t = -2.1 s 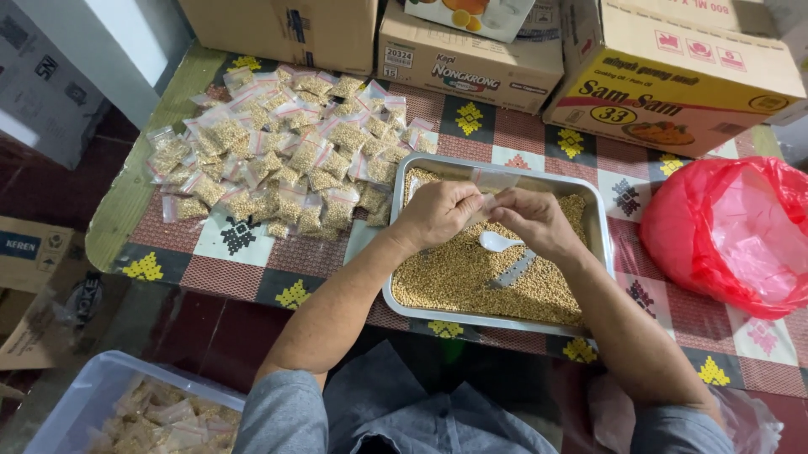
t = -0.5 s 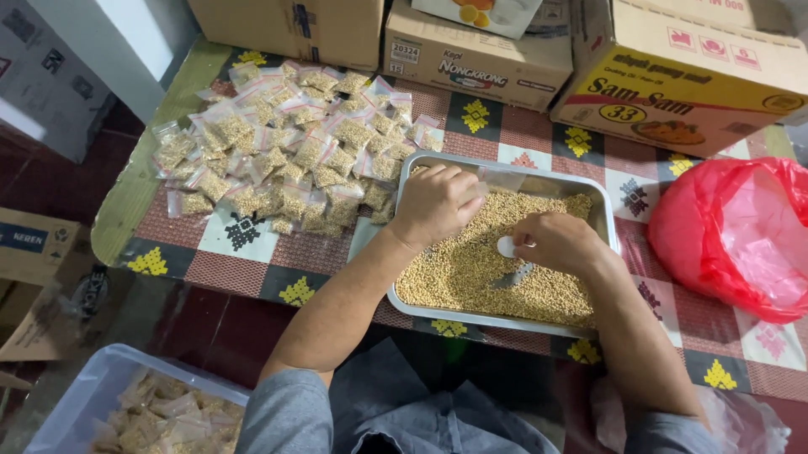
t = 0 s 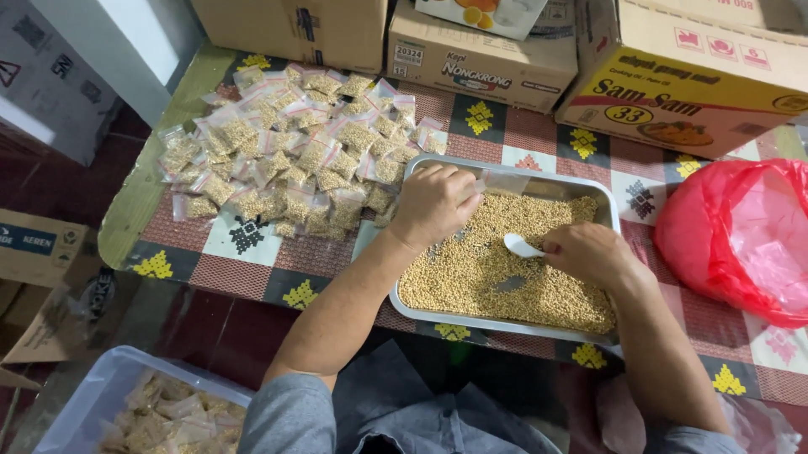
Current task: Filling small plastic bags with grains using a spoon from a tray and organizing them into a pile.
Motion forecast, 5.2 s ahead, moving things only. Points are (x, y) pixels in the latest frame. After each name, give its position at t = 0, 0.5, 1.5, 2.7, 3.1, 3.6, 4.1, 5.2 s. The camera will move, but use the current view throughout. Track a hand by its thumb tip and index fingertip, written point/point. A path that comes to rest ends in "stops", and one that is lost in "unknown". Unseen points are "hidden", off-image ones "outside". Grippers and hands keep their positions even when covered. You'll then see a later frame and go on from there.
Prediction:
white plastic spoon: (523, 247) (549, 190) (489, 179) (499, 219) (475, 270) (457, 264) (532, 203) (531, 191)
small clear zip bag: (478, 187) (472, 184) (455, 170) (453, 173) (457, 176) (464, 180) (483, 205) (485, 199)
left hand: (481, 194)/(472, 192) (477, 186)/(471, 180) (468, 172)/(460, 163) (465, 175)/(458, 166) (469, 179)/(462, 169) (474, 185)/(472, 176) (489, 214)/(491, 200) (492, 214)/(490, 192)
right hand: (546, 258)/(555, 261) (573, 207)/(572, 199) (506, 191)/(499, 184) (522, 225)/(521, 222) (494, 274)/(491, 274) (486, 262)/(476, 258) (575, 210)/(561, 203) (569, 184)/(589, 207)

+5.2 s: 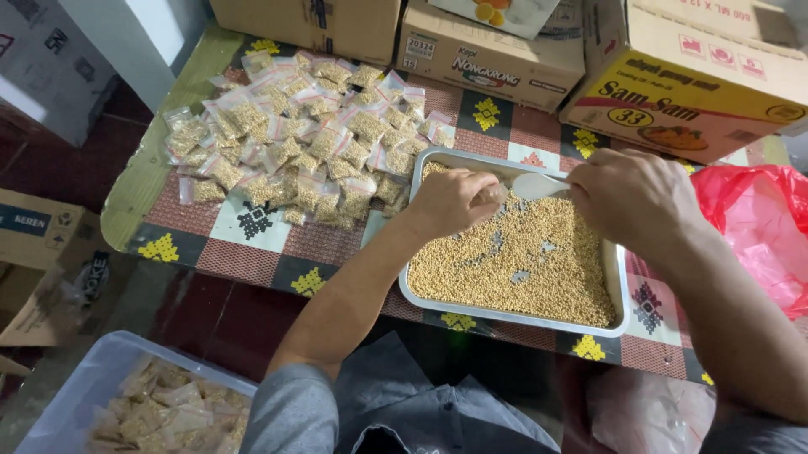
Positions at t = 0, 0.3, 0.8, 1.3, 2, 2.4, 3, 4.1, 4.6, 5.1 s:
white plastic spoon: (539, 187) (509, 238) (506, 252) stops
small clear zip bag: (491, 194) (498, 176) (537, 175) (536, 186) (537, 188) (535, 190) (536, 198) hidden hidden hidden
small clear zip bag: (470, 217) (470, 217) (470, 217) (470, 217) (470, 217) (470, 217) (470, 217) (470, 217) (542, 196) (588, 209)
left hand: (497, 209)/(496, 188) (507, 183)/(507, 185) (546, 184)/(543, 181) (539, 192)/(535, 191) (540, 186)/(540, 185) (539, 194)/(538, 193) (539, 202)/(544, 202) (403, 121)/(399, 113) (460, 195)/(455, 192) (513, 206)/(508, 202)
right hand: (577, 180)/(594, 203) (552, 224)/(551, 222) (534, 201)/(543, 186) (544, 193)/(541, 188) (550, 195)/(543, 185) (543, 197)/(542, 197) (537, 203)/(540, 204) (528, 218)/(523, 217) stops

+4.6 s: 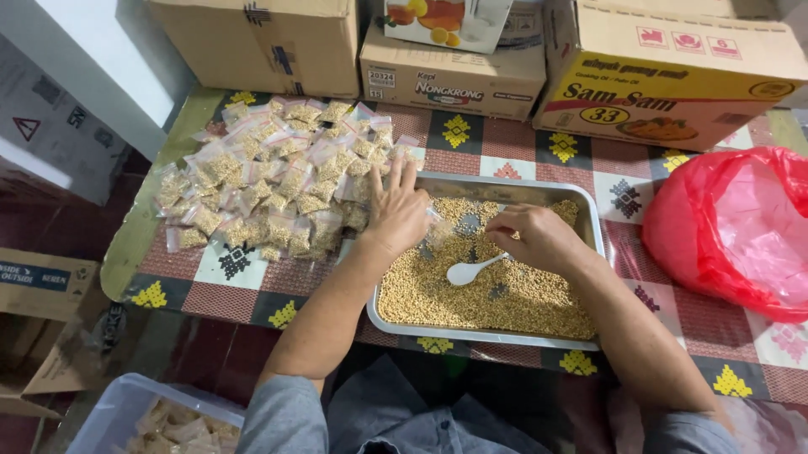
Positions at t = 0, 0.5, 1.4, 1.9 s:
small clear zip bag: (437, 224) (474, 237) (477, 218) (482, 221)
left hand: (422, 217)/(418, 215) (473, 223)/(468, 220) (472, 214)/(463, 205) (472, 222)/(469, 221)

